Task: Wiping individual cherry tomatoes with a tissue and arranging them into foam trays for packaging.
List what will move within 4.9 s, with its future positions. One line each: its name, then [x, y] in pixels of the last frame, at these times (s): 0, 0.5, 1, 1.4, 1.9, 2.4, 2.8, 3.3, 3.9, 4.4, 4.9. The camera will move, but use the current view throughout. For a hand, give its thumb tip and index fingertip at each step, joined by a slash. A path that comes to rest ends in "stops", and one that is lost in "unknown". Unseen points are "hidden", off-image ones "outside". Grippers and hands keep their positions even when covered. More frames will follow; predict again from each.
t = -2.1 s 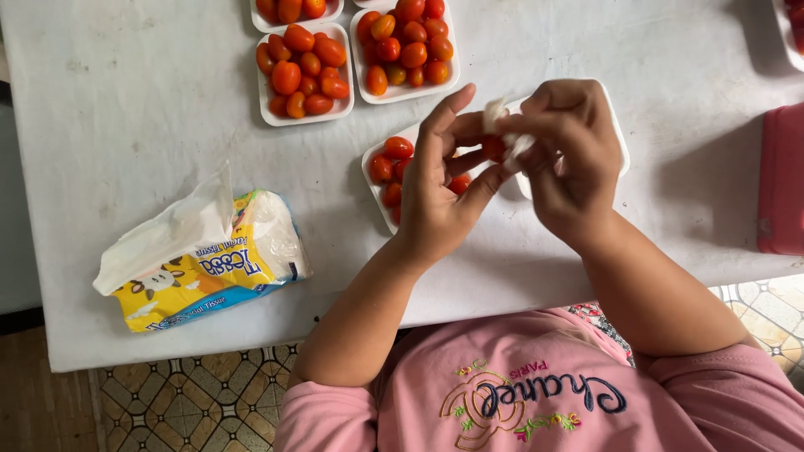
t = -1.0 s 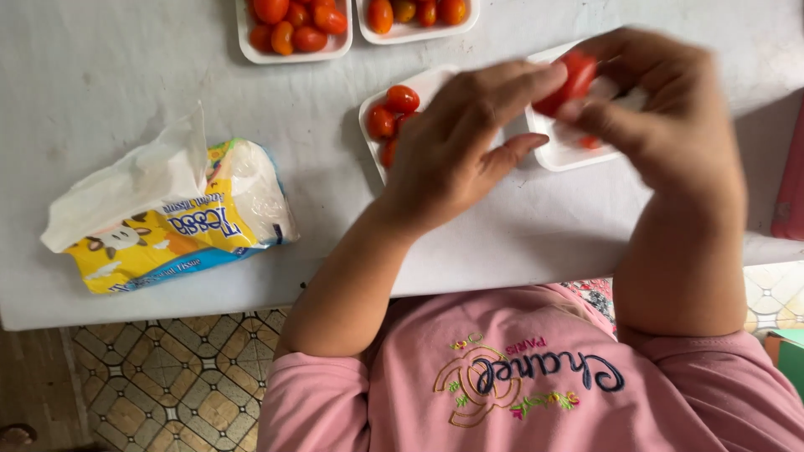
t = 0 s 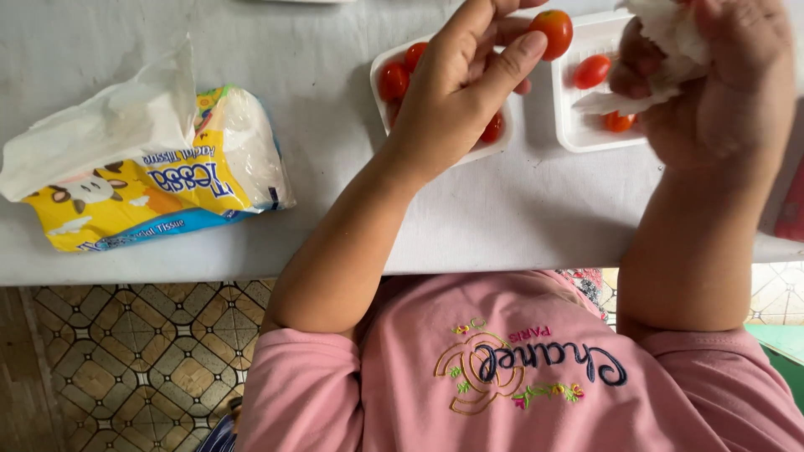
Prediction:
crumpled white tissue: [663, 44] [548, 64] [597, 37] [595, 44] [606, 31] [596, 43] [592, 39] [585, 33] [689, 19] [676, 37] [607, 19]
large elongated red tomato: [669, 91] [710, 107] stops
orange-red cherry tomato: [550, 34] [566, 43] [581, 52] [584, 60] [587, 69] [585, 45] [582, 65] [564, 47] [634, 17] [654, 34] [654, 34]
oval red cherry tomato: [418, 56] [418, 56] [418, 56] [418, 56] [418, 56] [418, 56] [418, 56] [418, 56] [418, 56] [422, 56] [532, 32]
left hand: [536, 42]/[548, 10] [566, 90]/[568, 73] [566, 75]/[579, 29] [554, 61]/[571, 32] [590, 95]/[572, 47] [560, 63]/[576, 22] [587, 97]/[567, 56] [559, 75]/outside [520, 43]/outside [421, 58]/[416, 51] [519, 34]/[523, 15]
right hand: outside/[691, 18] [595, 58]/[554, 57] [622, 30]/[552, 6] [619, 31]/[607, 15] [609, 30]/[615, 9] [618, 46]/[595, 4] [613, 59]/[596, 41] [625, 46]/[603, 12] [633, 17]/[635, 22] outside/[693, 32] [616, 37]/[624, 47]

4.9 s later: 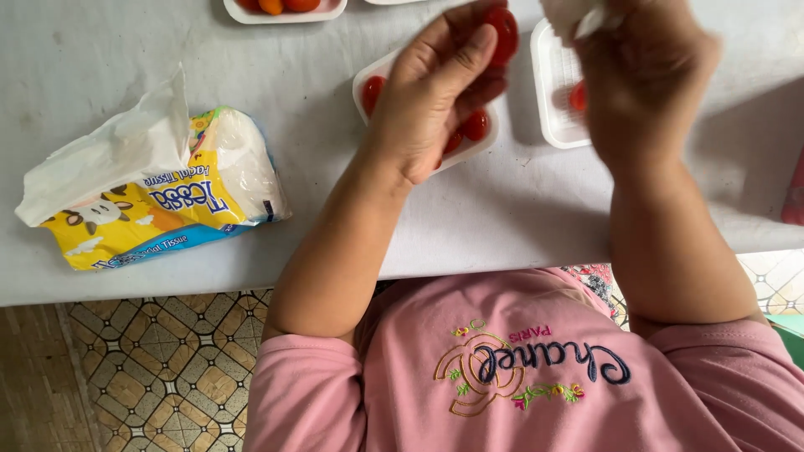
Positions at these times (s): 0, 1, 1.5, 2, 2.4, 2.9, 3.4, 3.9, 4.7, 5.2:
crumpled white tissue: [578, 16] [537, 30] [525, 19] [531, 21] [527, 16] [581, 36] [564, 28] [561, 27] [644, 45] [618, 31]
oval red cherry tomato: [500, 35] [536, 58] [540, 58] [543, 57] [532, 56] [523, 44] [545, 69] [538, 50] [551, 35] [460, 17]
left hand: [487, 39]/[492, 19] [524, 74]/[528, 39] [516, 60]/[533, 52] [541, 80]/[530, 46] [542, 82]/[530, 36] [510, 58]/[519, 2] [550, 91]/[514, 9] [538, 72]/[526, 34] [465, 47]/[453, 7] [419, 107]/[410, 81]
right hand: [590, 33]/[596, 43] [567, 49]/[546, 8] [556, 69]/[526, 37] [570, 38]/[540, 9] [567, 45]/[540, 15] [604, 35]/[581, 11] [573, 38]/[546, 9] [575, 40]/[549, 13] [585, 47]/[591, 29] [525, 40]/[522, 16]

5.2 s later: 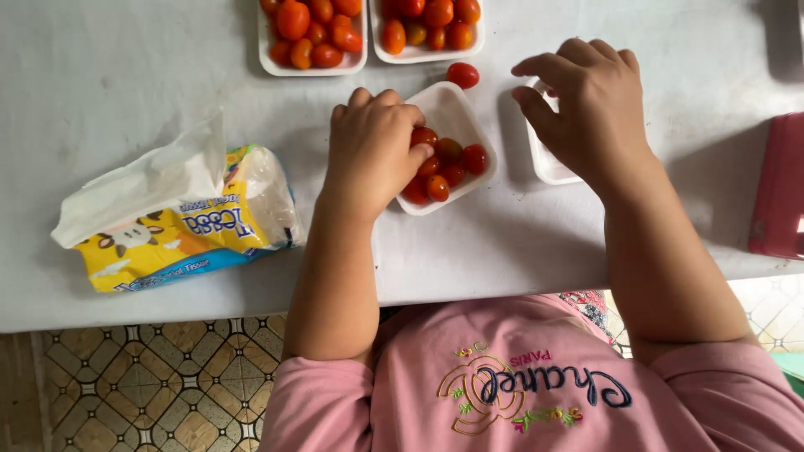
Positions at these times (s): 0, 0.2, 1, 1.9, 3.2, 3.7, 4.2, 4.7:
crumpled white tissue: [594, 89] [582, 83] [530, 56] [529, 70] [539, 91] [519, 71] [501, 53] hidden
oval red cherry tomato: [462, 75] [461, 73] [558, 94] stops
plump red cherry tomato: [422, 138] [423, 134] [473, 75] [533, 106] [521, 84] [518, 82] [516, 81] hidden
left hand: [426, 147]/[419, 126] [427, 138]/[414, 125] [467, 86]/[473, 55] [527, 113]/[524, 73] [485, 91]/[497, 67] [481, 79]/[511, 80] [500, 110]/[481, 72] [525, 122]/[506, 113]
right hand: [517, 94]/[514, 76] [482, 85]/[466, 68] [542, 77]/[515, 58] [556, 64]/[514, 46] [537, 98]/[511, 37] [514, 104]/[494, 52] [532, 78]/[499, 35] [557, 123]/[501, 71]

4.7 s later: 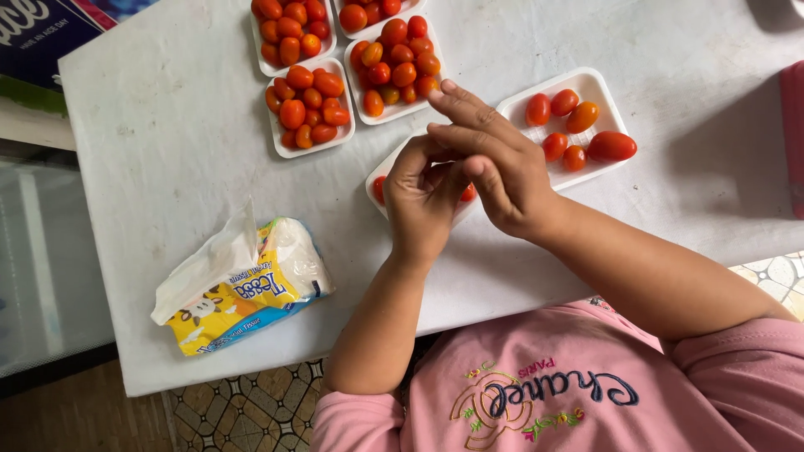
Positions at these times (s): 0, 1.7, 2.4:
greenish-orange cherry tomato: hidden [455, 152] [456, 134]
left hand: [474, 158]/[460, 152] [453, 170]/[449, 139] [460, 146]/[464, 116]

